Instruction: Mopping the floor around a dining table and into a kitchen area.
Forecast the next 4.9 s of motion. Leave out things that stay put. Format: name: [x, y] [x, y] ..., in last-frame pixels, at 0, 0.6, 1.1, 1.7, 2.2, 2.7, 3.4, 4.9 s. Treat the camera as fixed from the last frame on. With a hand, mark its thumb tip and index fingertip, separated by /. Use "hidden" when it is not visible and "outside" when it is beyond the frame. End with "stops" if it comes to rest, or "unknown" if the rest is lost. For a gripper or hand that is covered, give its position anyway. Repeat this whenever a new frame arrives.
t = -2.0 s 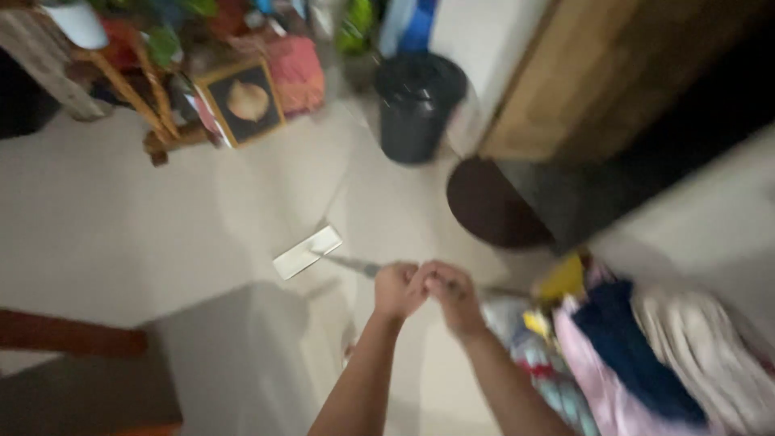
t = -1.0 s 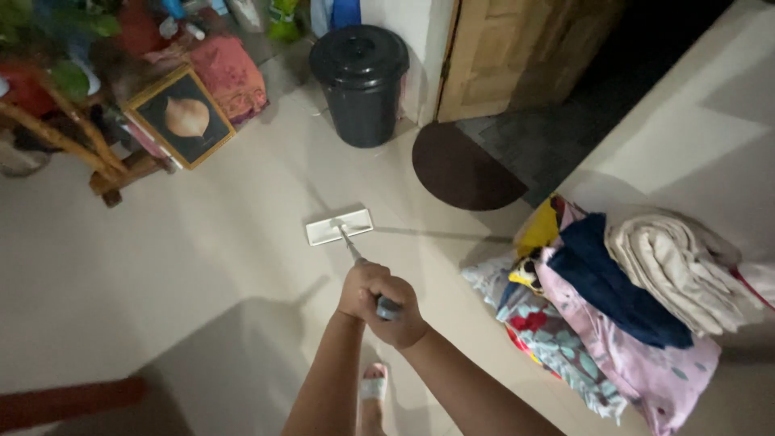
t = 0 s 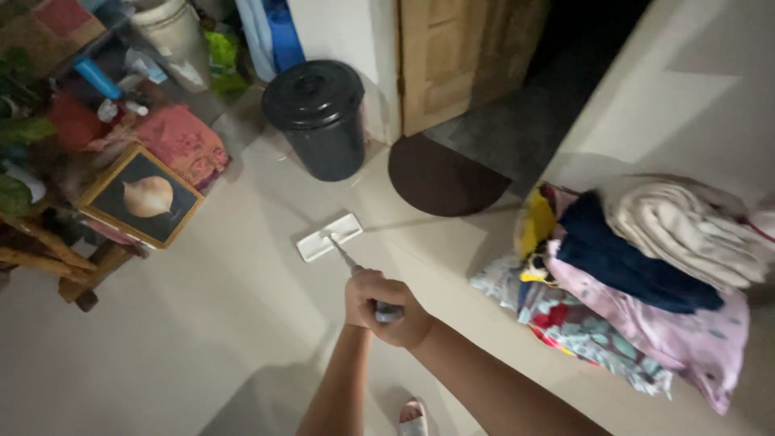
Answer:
flat mop with white head and grey metal handle: [346, 257] [524, 368] [473, 268] [442, 205] [529, 292] [646, 433] [588, 423] outside
left hand: [393, 294]/[380, 294] [591, 416]/[573, 409] [521, 318]/[513, 314] [482, 256]/[479, 259] [616, 317]/[599, 314] [728, 382]/[704, 371] [679, 370]/[662, 367] [729, 430]/outside
right hand: [360, 307]/[360, 297] outside [531, 350]/[539, 348] [483, 272]/[484, 265] [643, 351]/[628, 330] outside [769, 407]/[769, 389] outside

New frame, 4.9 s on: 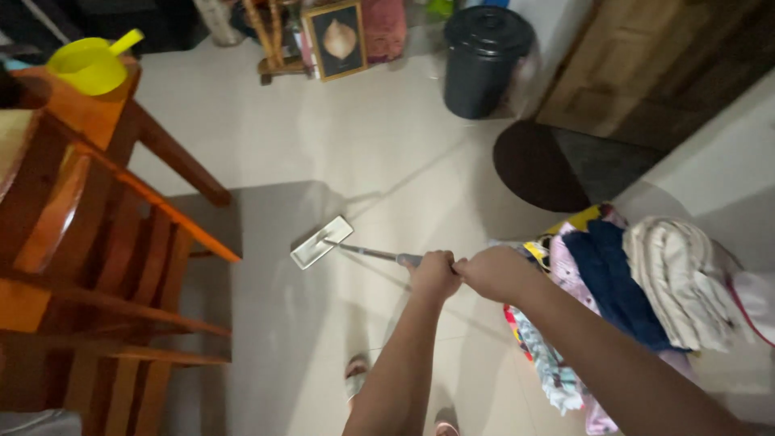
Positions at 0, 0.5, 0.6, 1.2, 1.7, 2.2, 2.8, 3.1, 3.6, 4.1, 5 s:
flat mop with white head and grey metal handle: [375, 253] [307, 230] [300, 224] [270, 188] [311, 172] [255, 170] [184, 161] [211, 169] [308, 167] [236, 173] [364, 178]
left hand: [462, 261]/[452, 271] [385, 229]/[382, 237] [376, 221]/[373, 229] [345, 198]/[342, 198] [307, 193]/[303, 198] [297, 221]/[300, 221] [245, 216]/[250, 216] [271, 220]/[275, 219] [318, 211]/[317, 213] [335, 245]/[335, 251] [338, 291]/[333, 289]
right hand: [464, 277]/[462, 274] [393, 241]/[383, 236] [383, 231]/[377, 228] [337, 183]/[335, 183] [389, 160]/[385, 160] [324, 166]/[326, 170] [242, 168]/[245, 172] [280, 167]/[283, 171] [378, 134]/[383, 138] [302, 159]/[309, 160] [448, 134]/[441, 133]

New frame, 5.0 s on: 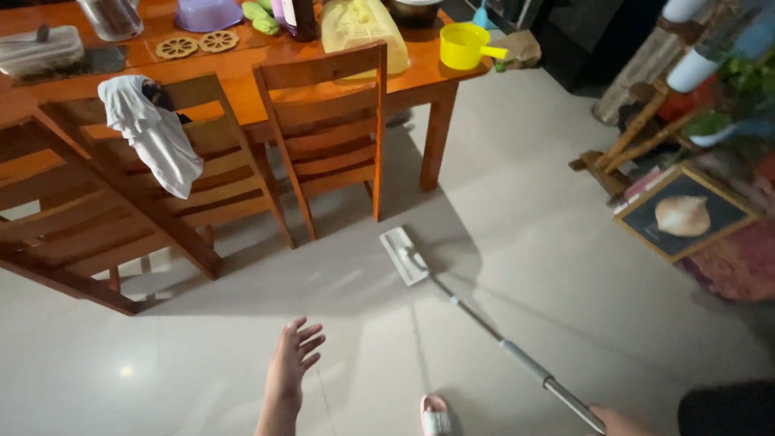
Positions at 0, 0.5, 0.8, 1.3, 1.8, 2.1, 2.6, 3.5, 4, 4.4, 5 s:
flat mop with white head and grey metal handle: [476, 317] [369, 289] [343, 236] [375, 262] [416, 339] [377, 276] [382, 244] [387, 257] [446, 349] [359, 383] [249, 275]
left hand: [292, 324]/[307, 319] [272, 363]/[290, 355] [258, 376]/[271, 374] [252, 368]/[269, 363] [235, 375]/[255, 365] [238, 362]/[255, 358] [255, 337]/[262, 331] [303, 369]/[283, 360] [273, 410]/[255, 383] outside/[219, 408] outside
right hand: [586, 428]/[587, 415] [429, 362]/[434, 351] [377, 292]/[378, 291] [443, 323]/[447, 319] [500, 432]/outside [428, 347]/[434, 352] [428, 325]/[434, 320] [433, 325]/[434, 331] [592, 432]/[582, 407] outside [291, 323]/[298, 319]

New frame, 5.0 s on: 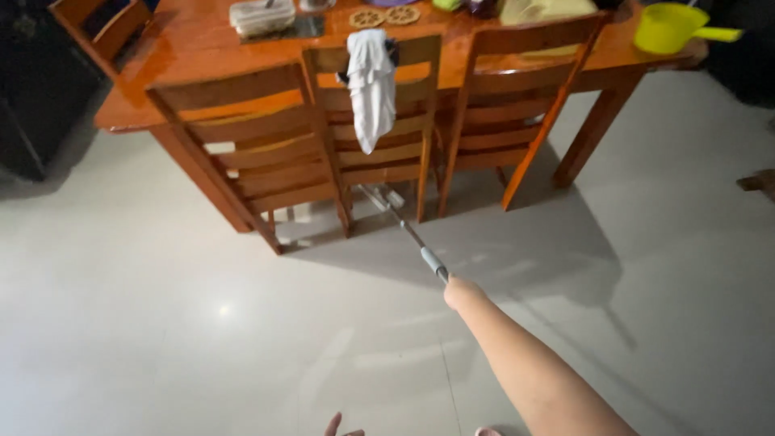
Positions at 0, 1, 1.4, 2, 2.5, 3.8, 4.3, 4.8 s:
flat mop with white head and grey metal handle: [414, 236] [377, 228] [360, 230] [453, 390] outside [440, 323] outside outside
left hand: [349, 412]/[336, 398] [296, 354]/[297, 346] [267, 309]/[275, 307] [311, 305]/[321, 292] [344, 338]/[350, 330] [377, 300]/[380, 297] [353, 331]/[365, 325] [265, 427]/[288, 415]
right hand: [451, 287]/[454, 285] [400, 288]/[411, 271] [390, 297]/[398, 285] outside outside [403, 429]/[416, 418] outside outside

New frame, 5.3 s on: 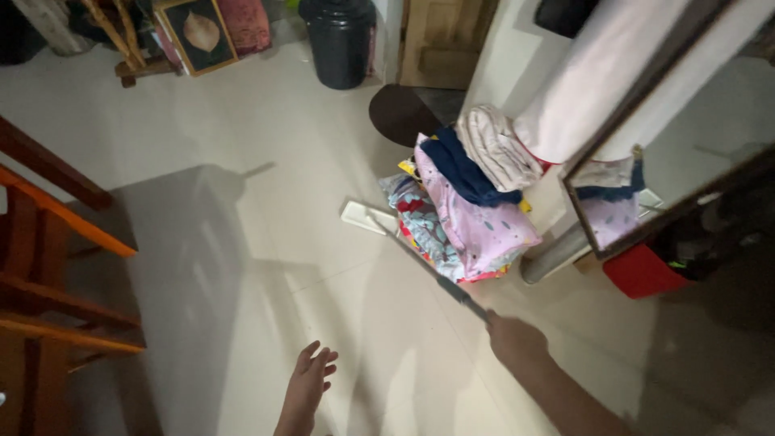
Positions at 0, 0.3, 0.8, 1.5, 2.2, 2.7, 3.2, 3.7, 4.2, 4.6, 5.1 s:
flat mop with white head and grey metal handle: [424, 262] [382, 224] [399, 284] [385, 222] [324, 210] [295, 172] [256, 133] [207, 97] [185, 74] [147, 51] [141, 48]
left hand: [324, 350]/[317, 345] [282, 352]/[279, 347] [258, 317]/[259, 313] [271, 314]/[267, 317] [246, 305]/[243, 307] [184, 274]/[186, 279] [109, 198]/[115, 205] [63, 132]/[72, 140] [39, 87]/[52, 97] [26, 66]/[22, 84] [5, 83]/[10, 83]
right hand: [489, 327]/[492, 318] [420, 277]/[426, 278] [490, 368]/[483, 337] [480, 271]/[473, 256] [365, 262]/[367, 260] [332, 215]/[337, 216] [275, 173]/[278, 177] [172, 106]/[171, 111] [136, 65]/[126, 69] [103, 50]/[100, 58] [105, 53]/[104, 57]

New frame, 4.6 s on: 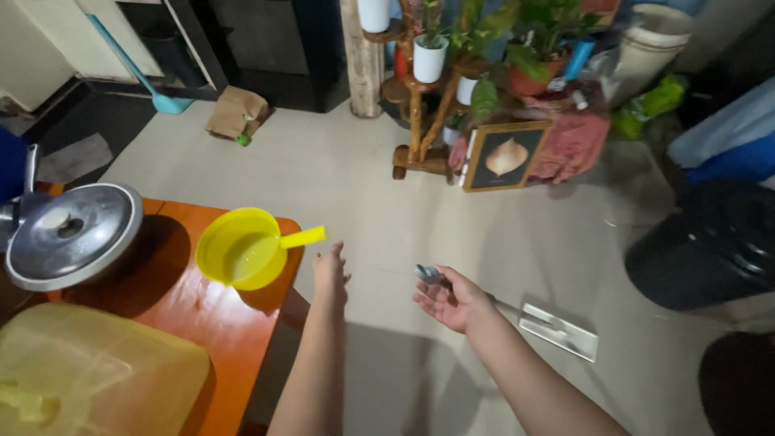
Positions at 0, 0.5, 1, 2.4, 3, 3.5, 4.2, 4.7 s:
flat mop with white head and grey metal handle: [501, 304] [492, 283] [536, 354] outside outside hidden outside hidden
yellow plastic water dipper: [242, 248] [251, 231] [341, 287] hidden hidden hidden hidden hidden
left hand: [338, 246]/[320, 251] [304, 229]/[309, 230] [364, 315]/[376, 325] outside unknown
right hand: [439, 268]/[428, 277] [436, 259]/[431, 265] [481, 335]/[480, 338] outside outside unknown

